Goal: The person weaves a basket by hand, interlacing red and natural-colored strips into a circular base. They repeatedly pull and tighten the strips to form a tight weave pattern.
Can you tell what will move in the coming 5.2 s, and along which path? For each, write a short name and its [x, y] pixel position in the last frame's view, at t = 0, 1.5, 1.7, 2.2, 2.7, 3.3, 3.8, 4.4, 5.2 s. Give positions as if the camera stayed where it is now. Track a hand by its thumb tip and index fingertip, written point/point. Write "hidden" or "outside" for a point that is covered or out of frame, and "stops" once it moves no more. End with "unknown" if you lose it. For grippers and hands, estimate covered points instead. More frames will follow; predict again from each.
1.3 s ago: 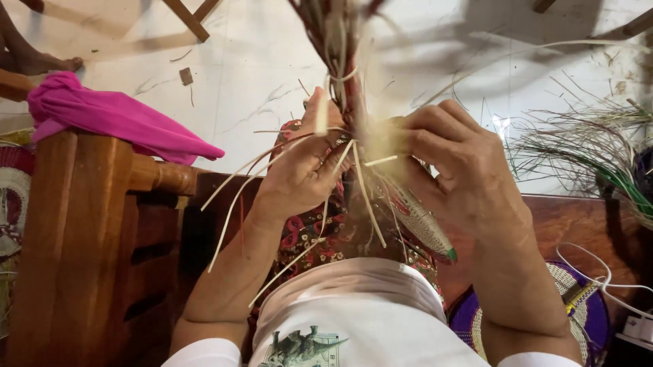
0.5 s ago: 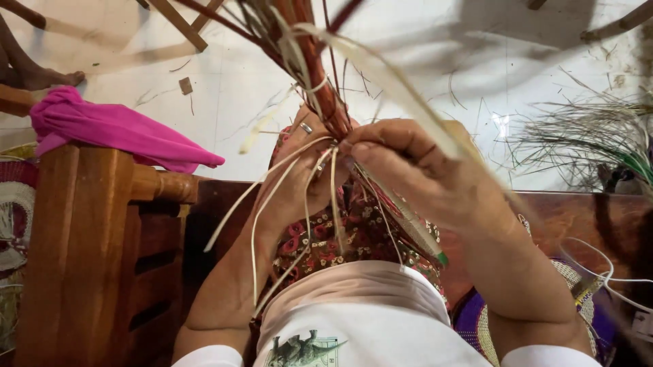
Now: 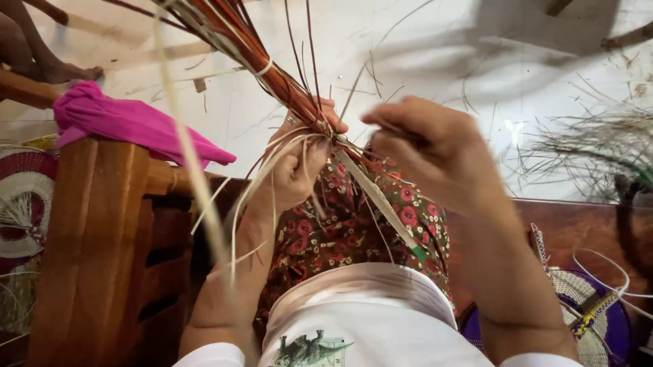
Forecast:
red and cream woven fan with a bundle of strips as its handle: [339, 146] [344, 156] [344, 154] [354, 164] [346, 154] [349, 155] stops
left hand: [323, 139]/[342, 131] [328, 149]/[345, 138] [333, 148]/[348, 138] [340, 155]/[348, 133] [332, 143]/[351, 136] [338, 149]/[356, 139] [347, 155]/[362, 143] [342, 149]/[359, 142] [342, 152]/[356, 145]
right hand: [374, 141]/[365, 124] [364, 171]/[356, 163] [362, 169]/[355, 158] [339, 146]/[337, 135] [376, 173]/[370, 166] [363, 170]/[363, 176] [371, 178]/[371, 177] [386, 201]/[364, 204] [370, 174]/[370, 185]

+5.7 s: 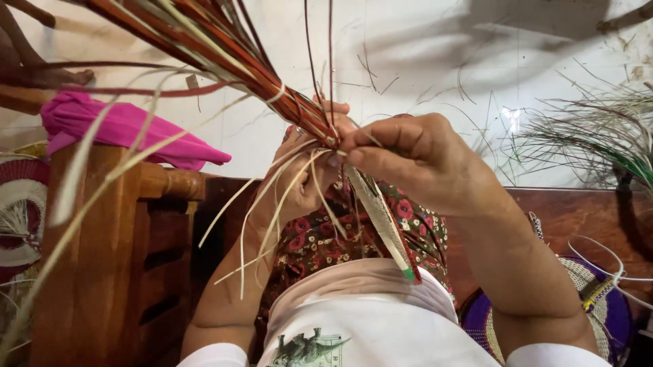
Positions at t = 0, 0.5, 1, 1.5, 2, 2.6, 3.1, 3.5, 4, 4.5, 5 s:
red and cream woven fan with a bundle of strips as its handle: [341, 151] [340, 150] [341, 149] [342, 149] [343, 147] [340, 147] [325, 125] [327, 146] [330, 156] [324, 150] [326, 137]
left hand: [338, 152]/[349, 136] [325, 145]/[344, 134] [329, 145]/[348, 135] [333, 144]/[351, 136] [331, 144]/[351, 133] [335, 149]/[349, 123] [338, 147]/[336, 113] [303, 108]/[313, 101] [313, 130]/[334, 118] [311, 122]/[318, 135] [299, 123]/[312, 107]
right hand: [360, 161]/[343, 157] [367, 167]/[351, 169] [360, 163]/[357, 155] [365, 157]/[361, 146] [365, 155]/[357, 149] [347, 144]/[349, 161] [324, 156]/[313, 171] [307, 234]/[295, 219] [349, 150]/[321, 138] [331, 159]/[319, 151] [334, 168]/[325, 156]

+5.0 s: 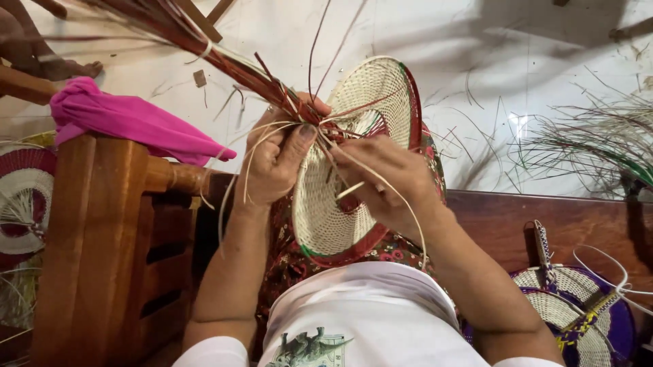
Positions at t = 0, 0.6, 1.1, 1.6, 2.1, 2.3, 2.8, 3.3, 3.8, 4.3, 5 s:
red and cream woven fan with a bundle of strips as its handle: [335, 138] [350, 147] [284, 111] [338, 141] [340, 143] [344, 144] [349, 146] [346, 141] [349, 145] [354, 143] [357, 132]
left hand: [308, 123]/[321, 107] [333, 114]/[345, 101] [262, 75]/[276, 74] [329, 120]/[345, 115] [337, 118]/[337, 127] [340, 122]/[336, 129] [346, 118]/[341, 136] [339, 115]/[357, 113] [346, 122]/[350, 122] [340, 133]/[349, 120] [345, 107]/[351, 99]
right hand: [341, 169]/[333, 157] [308, 91]/[302, 92] outside [366, 124]/[362, 116] [359, 131]/[356, 126] [347, 135]/[349, 129] [354, 130]/[352, 127] [413, 147]/[406, 137] [354, 132]/[356, 128] [377, 91]/[382, 94] [363, 114]/[363, 94]

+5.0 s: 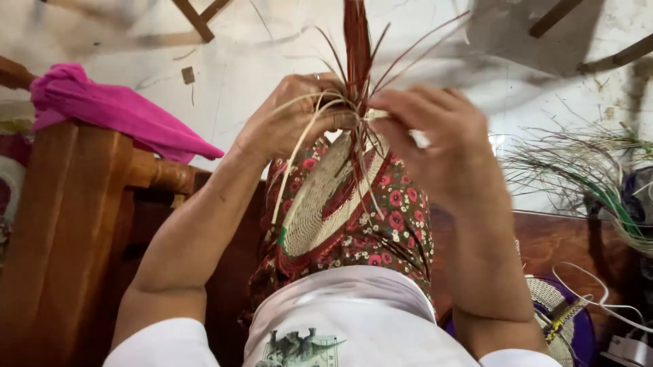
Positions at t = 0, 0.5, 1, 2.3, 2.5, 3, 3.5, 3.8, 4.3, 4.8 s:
red and cream woven fan with a bundle of strips as its handle: [357, 141] [358, 137] [355, 137] [342, 141] [344, 139] [349, 147] [351, 146] [354, 145] [347, 146] [355, 149]
left hand: [348, 116]/[353, 108] [352, 117]/[357, 108] [352, 115]/[347, 117] [336, 120]/[336, 116] [330, 117]/[337, 117] [340, 125]/[351, 124] [332, 122]/[338, 126] [331, 120]/[340, 129] [354, 127]/[363, 118] [357, 129]/[364, 120]
right hand: [369, 124]/[372, 104] [373, 115]/[364, 108] [346, 173]/[333, 170] [329, 97]/[332, 94] [355, 111]/[356, 102] [362, 117]/[361, 90] [356, 104]/[359, 99] [361, 96]/[366, 111] [345, 159]/[345, 171] [356, 232]/[345, 239]

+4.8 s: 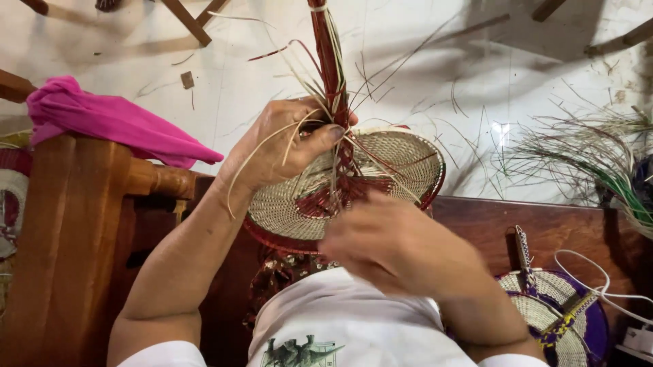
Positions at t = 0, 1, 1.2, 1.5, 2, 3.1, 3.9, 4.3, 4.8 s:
left hand: [344, 131]/[352, 121] [353, 129]/[362, 118] [348, 132]/[347, 134] [347, 142]/[350, 138] [354, 133]/[365, 126] [353, 140]/[365, 118] [362, 129]/[354, 135] [350, 136]/[345, 146] [334, 138]/[334, 140]
right hand: [347, 237]/[336, 245] [357, 143]/[357, 135] [357, 133]/[355, 128] [346, 125]/[353, 115] [361, 144]/[361, 140] [361, 115]/[370, 114] [353, 165]/[354, 165] [360, 131]/[357, 132] [369, 123]/[363, 94]

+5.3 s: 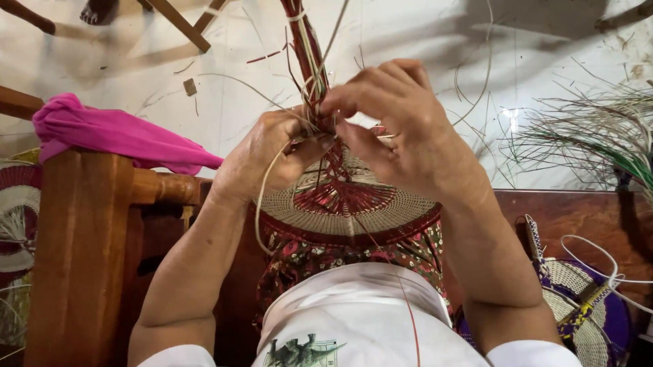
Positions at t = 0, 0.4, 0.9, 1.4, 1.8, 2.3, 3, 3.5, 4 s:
red and cream woven fan with a bundle of strips as its handle: [333, 158] [329, 157] [334, 161] [336, 161] [329, 149] [313, 152] [331, 141] [344, 138] [348, 133]
left hand: [329, 146]/[331, 139] [325, 132]/[337, 131] [329, 135]/[325, 146] [338, 136]/[325, 147] [325, 120]/[335, 126] [306, 135]/[301, 128] [321, 123]/[347, 113] [337, 123]/[354, 90] [346, 112]/[361, 106]
right hand: [337, 125]/[326, 111] [341, 164]/[354, 165] [348, 150]/[352, 136] [341, 87]/[337, 88] [391, 51]/outside [346, 187]/[360, 187] [339, 144]/[355, 121] [364, 96]/[369, 93] [379, 104]/[371, 96]

